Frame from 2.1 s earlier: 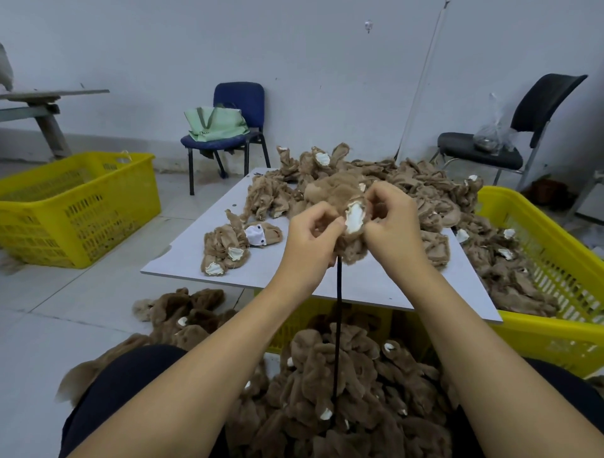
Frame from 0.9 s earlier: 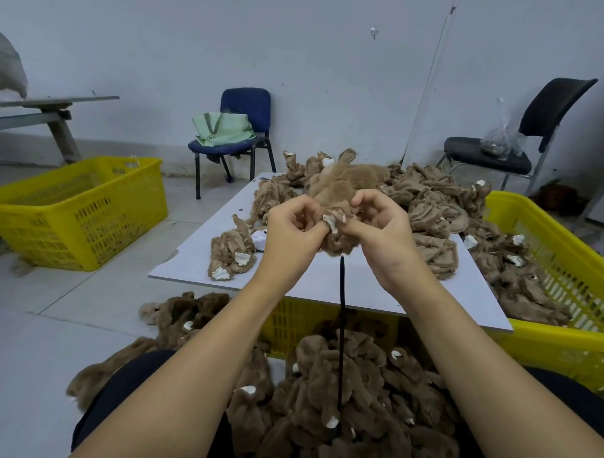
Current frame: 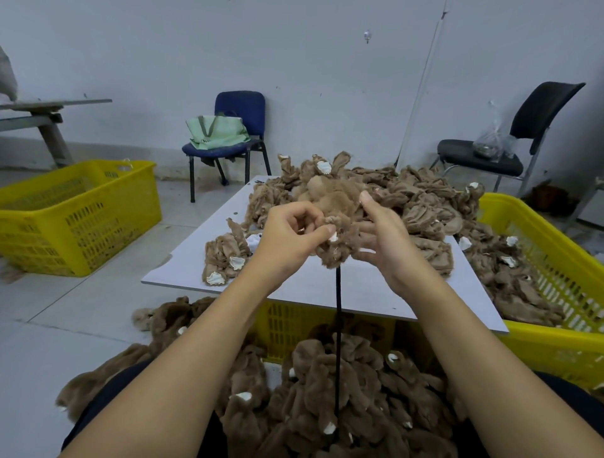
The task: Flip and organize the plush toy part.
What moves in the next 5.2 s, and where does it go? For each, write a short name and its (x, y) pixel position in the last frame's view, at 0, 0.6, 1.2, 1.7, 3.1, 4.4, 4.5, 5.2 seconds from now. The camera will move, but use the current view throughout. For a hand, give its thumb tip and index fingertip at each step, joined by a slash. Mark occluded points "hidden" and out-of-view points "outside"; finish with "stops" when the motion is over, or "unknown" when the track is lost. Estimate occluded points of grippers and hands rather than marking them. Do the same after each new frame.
brown plush toy skin: (338, 217) (348, 210) (360, 229) (357, 220) (363, 213) (382, 222) (386, 221) (376, 231)
left hand: (333, 225)/(322, 231) (306, 220)/(307, 221) (334, 247)/(331, 246) (318, 229)/(312, 228) (305, 229)/(299, 227) (338, 243)/(326, 242) (339, 250)/(328, 243) (304, 244)/(303, 249)
right hand: (355, 198)/(353, 208) (334, 229)/(334, 240) (347, 231)/(343, 243) (334, 216)/(333, 231) (337, 220)/(333, 229) (352, 234)/(337, 238) (357, 233)/(340, 237) (348, 249)/(345, 255)

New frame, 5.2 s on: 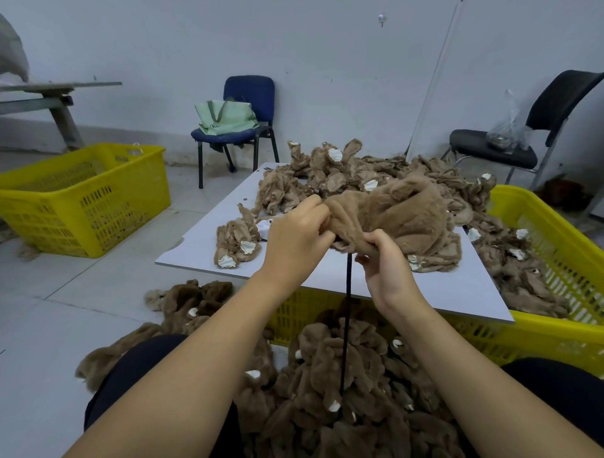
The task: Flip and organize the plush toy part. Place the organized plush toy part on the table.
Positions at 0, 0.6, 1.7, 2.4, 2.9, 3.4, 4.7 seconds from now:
brown plush toy skin: (389, 217) (392, 221) (376, 248) (357, 248) (363, 245) (357, 266) (352, 273)
left hand: (317, 228)/(317, 233) (324, 224)/(329, 233) (367, 238)/(346, 232) (365, 250)/(360, 223) (369, 263)/(350, 224) (366, 289)/(357, 248) (362, 293)/(343, 278)
right hand: (359, 234)/(357, 240) (360, 232)/(358, 223) (353, 251)/(334, 257) (337, 227)/(339, 219) (340, 241)/(352, 230) (349, 270)/(343, 251) (338, 288)/(334, 275)

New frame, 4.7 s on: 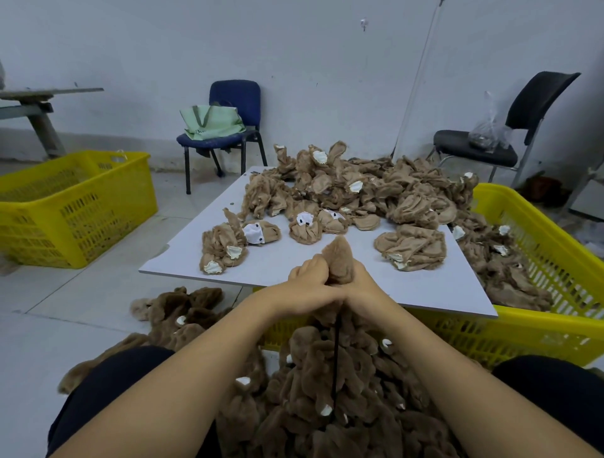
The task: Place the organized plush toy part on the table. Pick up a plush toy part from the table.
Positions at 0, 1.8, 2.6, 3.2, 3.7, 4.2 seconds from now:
brown plush toy skin: (337, 274) (338, 275) (328, 276) (332, 281) stops
left hand: (346, 294)/(328, 280) (370, 261)/(343, 253) (350, 265)/(337, 244) (340, 243)/(327, 260) (350, 238)/(351, 248) (358, 233)/(353, 246)
right hand: (323, 289)/(319, 277) (385, 245)/(377, 238) (351, 241)/(328, 248) (346, 240)/(332, 254) (353, 213)/(341, 234) (353, 221)/(334, 245)

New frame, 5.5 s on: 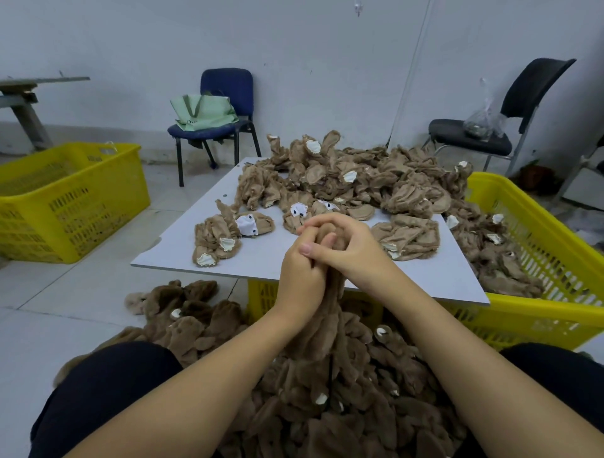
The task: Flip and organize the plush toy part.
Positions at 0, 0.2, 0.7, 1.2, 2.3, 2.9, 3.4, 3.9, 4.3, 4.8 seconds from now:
brown plush toy skin: (325, 293) (334, 289) (338, 275) (324, 297) (325, 262) (329, 247) (331, 259) (329, 281) (332, 293) (334, 281)
left hand: (331, 232)/(340, 236) (326, 269)/(333, 249) (318, 247)/(325, 225) (345, 250)/(332, 251) (333, 231)/(331, 211) (321, 233)/(323, 213) (318, 238)/(324, 234) (345, 257)/(353, 266) (346, 249)/(337, 259) (347, 260)/(343, 247)
right hand: (302, 248)/(306, 227) (304, 272)/(307, 247) (313, 227)/(311, 235) (340, 207)/(317, 233) (347, 221)/(333, 210) (352, 231)/(341, 225) (361, 232)/(348, 228) (354, 270)/(360, 267) (355, 274)/(333, 269) (344, 249)/(340, 261)

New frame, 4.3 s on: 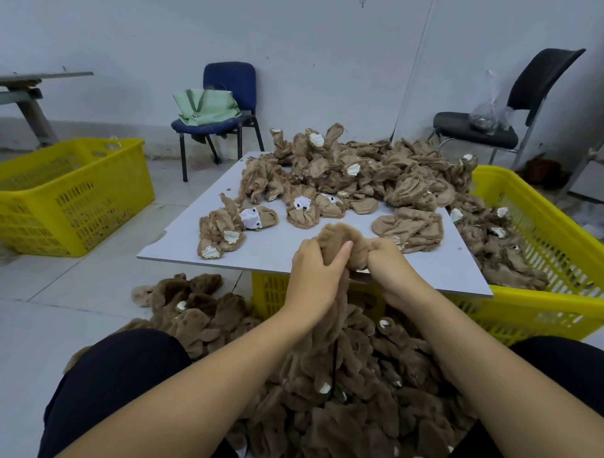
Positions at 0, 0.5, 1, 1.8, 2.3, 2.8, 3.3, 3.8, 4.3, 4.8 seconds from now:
brown plush toy skin: (335, 283) (337, 272) (331, 281) (335, 246) (332, 266) (336, 290) (333, 295) (340, 283) (326, 286) (327, 287)
left hand: (349, 240)/(340, 250) (350, 251)/(346, 239) (344, 240)/(340, 240) (341, 244)/(357, 200) (347, 250)/(343, 216) (343, 265)/(343, 252) (342, 259)/(340, 267) (346, 271)/(340, 254) (349, 274)/(352, 232) (354, 272)/(348, 214)
right hand: (358, 265)/(336, 260) (347, 241)/(343, 252) (349, 241)/(341, 248) (347, 237)/(334, 239) (351, 245)/(339, 251) (321, 241)/(327, 247) (323, 241)/(319, 262) (329, 240)/(324, 253) (342, 211)/(324, 232) (331, 215)/(327, 219)

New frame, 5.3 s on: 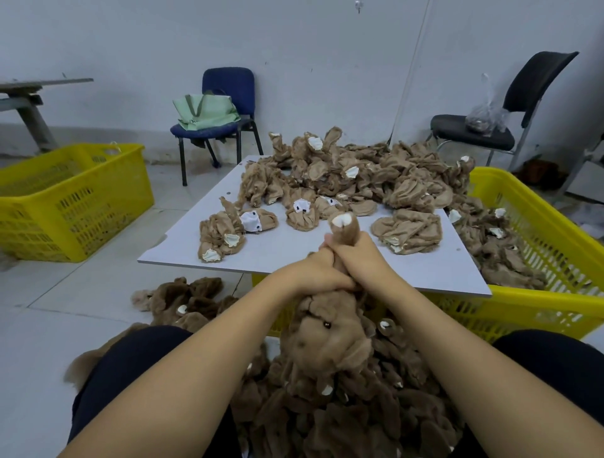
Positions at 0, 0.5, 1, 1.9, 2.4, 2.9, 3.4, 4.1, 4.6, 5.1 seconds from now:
brown plush toy skin: (330, 307) (342, 266) (338, 240) (347, 232) (338, 226) (347, 235) (358, 249) (357, 240) (363, 228) (364, 227)
left hand: (357, 288)/(347, 252) (354, 235)/(342, 215) (318, 214)/(332, 220) (316, 228)/(333, 212) (296, 209)/(310, 192) (345, 240)/(336, 218) (347, 252)/(360, 239) (345, 222)/(349, 230) (354, 239)/(360, 246) (353, 246)/(355, 273)
right hand: (325, 236)/(326, 243) (350, 206)/(348, 224) (347, 200)/(328, 218) (365, 199)/(365, 207) (349, 215)/(339, 215) (355, 216)/(342, 219) (351, 220)/(365, 218) (375, 223)/(357, 203) (373, 236)/(353, 211) (369, 226)/(356, 199)

